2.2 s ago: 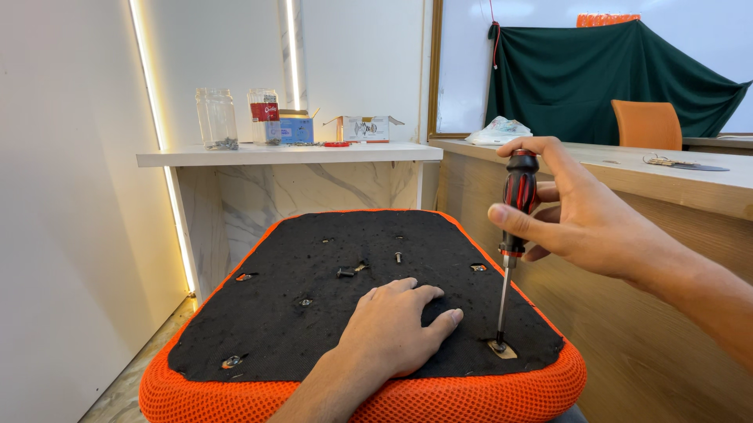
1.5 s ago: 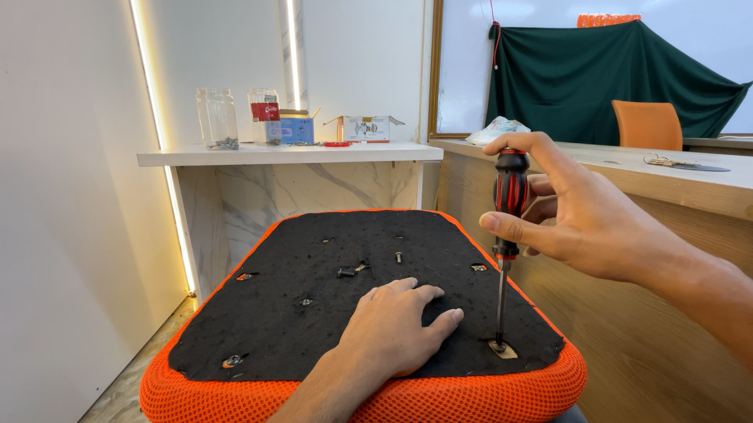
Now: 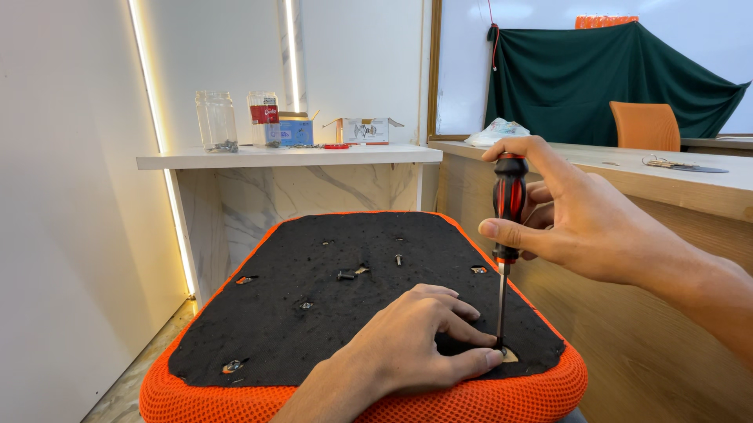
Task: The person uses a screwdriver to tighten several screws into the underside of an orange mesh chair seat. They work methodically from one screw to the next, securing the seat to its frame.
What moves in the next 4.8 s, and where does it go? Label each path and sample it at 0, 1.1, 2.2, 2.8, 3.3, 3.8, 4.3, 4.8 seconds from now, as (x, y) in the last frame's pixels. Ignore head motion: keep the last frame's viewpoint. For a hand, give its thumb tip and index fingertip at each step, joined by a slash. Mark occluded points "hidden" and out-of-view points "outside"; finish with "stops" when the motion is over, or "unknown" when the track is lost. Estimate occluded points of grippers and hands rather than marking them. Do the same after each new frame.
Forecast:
left hand: (492, 364)/(485, 345) (489, 362)/(484, 344) (489, 363)/(483, 344) (489, 364)/(483, 345) (489, 361)/(483, 344) (476, 340)/(466, 316) (470, 334)/(455, 313) (469, 335)/(456, 315)
right hand: (491, 229)/(501, 166) (481, 229)/(482, 156) (460, 224)/(453, 145) (494, 233)/(503, 172) (474, 210)/(462, 148) (472, 216)/(455, 150) (474, 211)/(465, 144) (488, 223)/(489, 163)

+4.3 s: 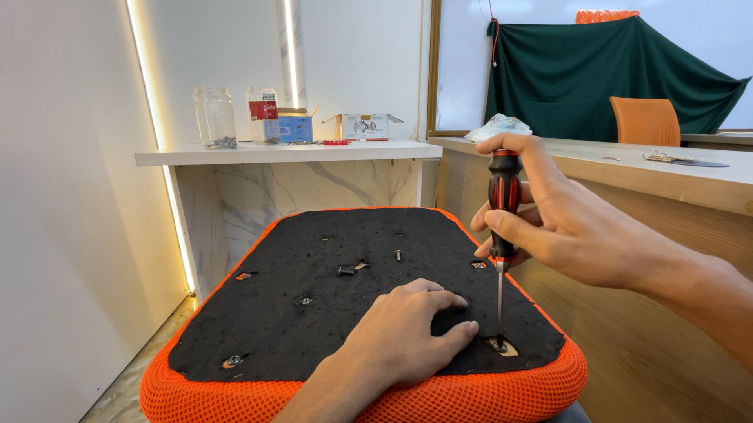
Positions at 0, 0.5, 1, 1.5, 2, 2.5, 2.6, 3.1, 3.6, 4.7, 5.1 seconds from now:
right hand: (475, 208)/(466, 141) (488, 221)/(490, 159) (488, 217)/(498, 162) (482, 211)/(494, 157) (491, 216)/(482, 159) (496, 217)/(493, 163) (488, 214)/(485, 157) (496, 189)/(484, 150) (483, 193)/(469, 151) (487, 217)/(488, 164) (490, 216)/(474, 158)

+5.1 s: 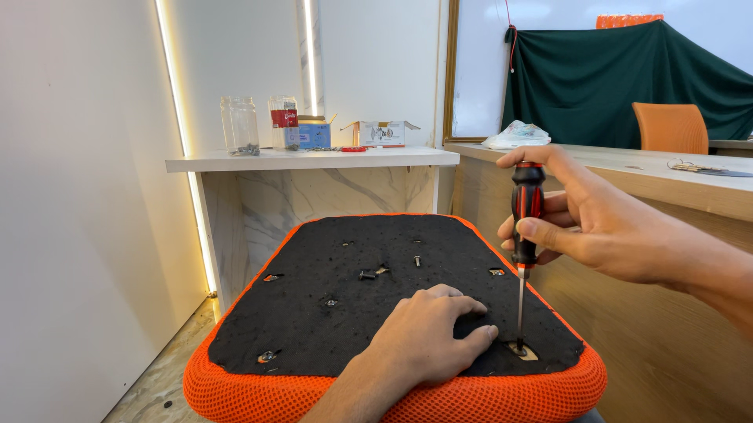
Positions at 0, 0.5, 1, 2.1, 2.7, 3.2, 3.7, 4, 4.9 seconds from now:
red and black screwdriver: (525, 244) (523, 245) (533, 242) (539, 241) (562, 250) (564, 253) (550, 252) (554, 255) (516, 295)
left hand: (490, 335)/(477, 313) (493, 338)/(478, 316) (492, 336)/(478, 314) (491, 334)/(478, 315) (492, 335)/(477, 315) (489, 333)/(476, 314) (489, 333)/(476, 314) (482, 325)/(471, 302) (428, 305)/(386, 249)
right hand: (510, 223)/(493, 165) (505, 224)/(510, 172) (513, 222)/(529, 173) (531, 204)/(535, 174) (600, 135)/(601, 200) (604, 143)/(584, 201) (569, 145)/(564, 200) (572, 195)/(555, 222) (495, 275)/(507, 305)

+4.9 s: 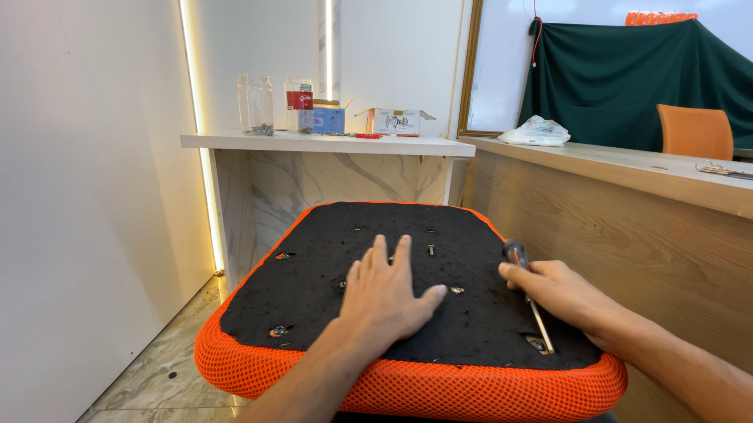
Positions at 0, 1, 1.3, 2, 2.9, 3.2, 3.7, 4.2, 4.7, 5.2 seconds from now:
red and black screwdriver: (527, 289) (546, 294) (561, 293) (593, 306) (604, 257) (592, 254) (570, 200) (569, 186) (571, 195) (561, 197)
orange mesh chair seat with black underside: (405, 289) (413, 292) (418, 296) (428, 307) stops
left hand: (439, 293)/(398, 236) (329, 272)/(285, 254) (327, 283)/(281, 261) (352, 304)/(300, 275) (426, 306)/(418, 257) (472, 279)/(457, 239) (551, 287)/(541, 278) (551, 289)/(555, 279) (547, 291)/(549, 275) (546, 291)/(545, 274)
right hand: (506, 268)/(517, 298) (526, 276)/(532, 298) (540, 273)/(542, 295) (557, 283)/(577, 313) (612, 232)/(591, 239) (592, 224)/(579, 236) (571, 158)/(578, 145) (555, 176)/(574, 117) (560, 186)/(577, 130) (547, 183)/(553, 124)

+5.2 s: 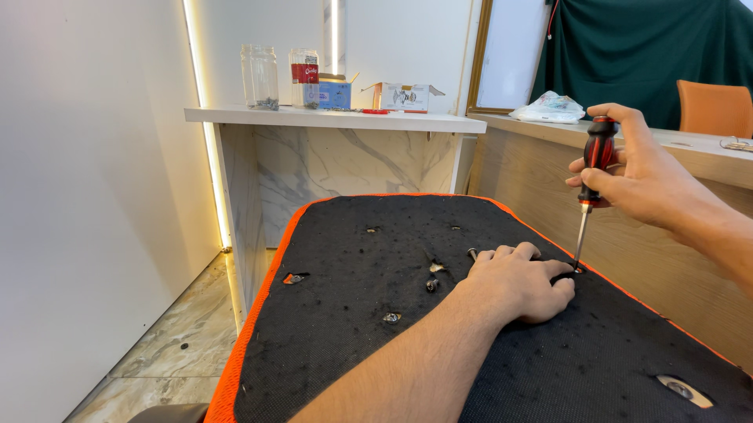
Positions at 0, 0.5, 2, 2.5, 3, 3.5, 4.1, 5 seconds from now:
red and black screwdriver: (592, 186) (585, 188) (590, 189) (604, 188) (612, 191) stops
left hand: (569, 286)/(565, 266) (567, 285)/(555, 269) (560, 281)/(537, 263) (561, 281)/(535, 260) (559, 281)/(535, 262) (554, 280)/(530, 261) (561, 283)/(535, 265) (561, 284)/(535, 264)
right hand: (577, 170)/(587, 104) (565, 181)/(586, 115) (577, 191)/(586, 112) (586, 188)/(615, 114) (607, 200)/(643, 136) (592, 182)/(631, 105) (608, 206)/(645, 136) (607, 190)/(640, 123)

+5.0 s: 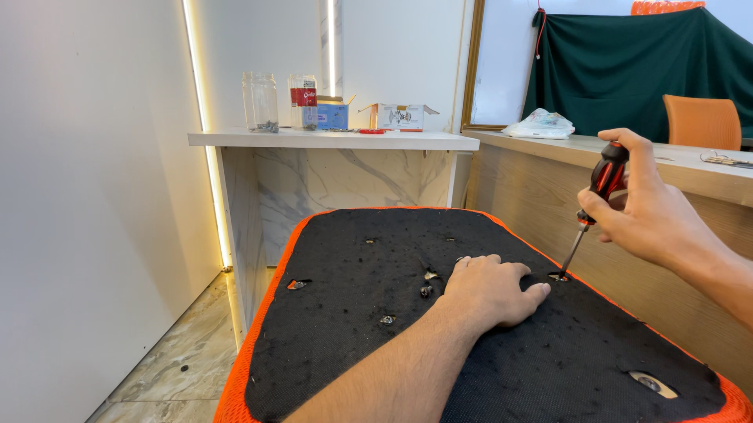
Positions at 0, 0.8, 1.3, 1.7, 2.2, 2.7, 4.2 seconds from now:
red and black screwdriver: (593, 203) (594, 202) (591, 204) (596, 204) (600, 203) (601, 203) (567, 208)
left hand: (546, 290)/(522, 272) (497, 297)/(475, 268) (487, 293)/(473, 267) (482, 288)/(469, 265) (475, 281)/(459, 259) (475, 280)/(461, 259) (471, 285)/(454, 263)
right hand: (584, 200)/(611, 139) (577, 207)/(609, 134) (584, 212)/(602, 140) (584, 209)/(609, 140) (582, 210)/(618, 138) (588, 213)/(622, 141) (551, 206)/(560, 137)

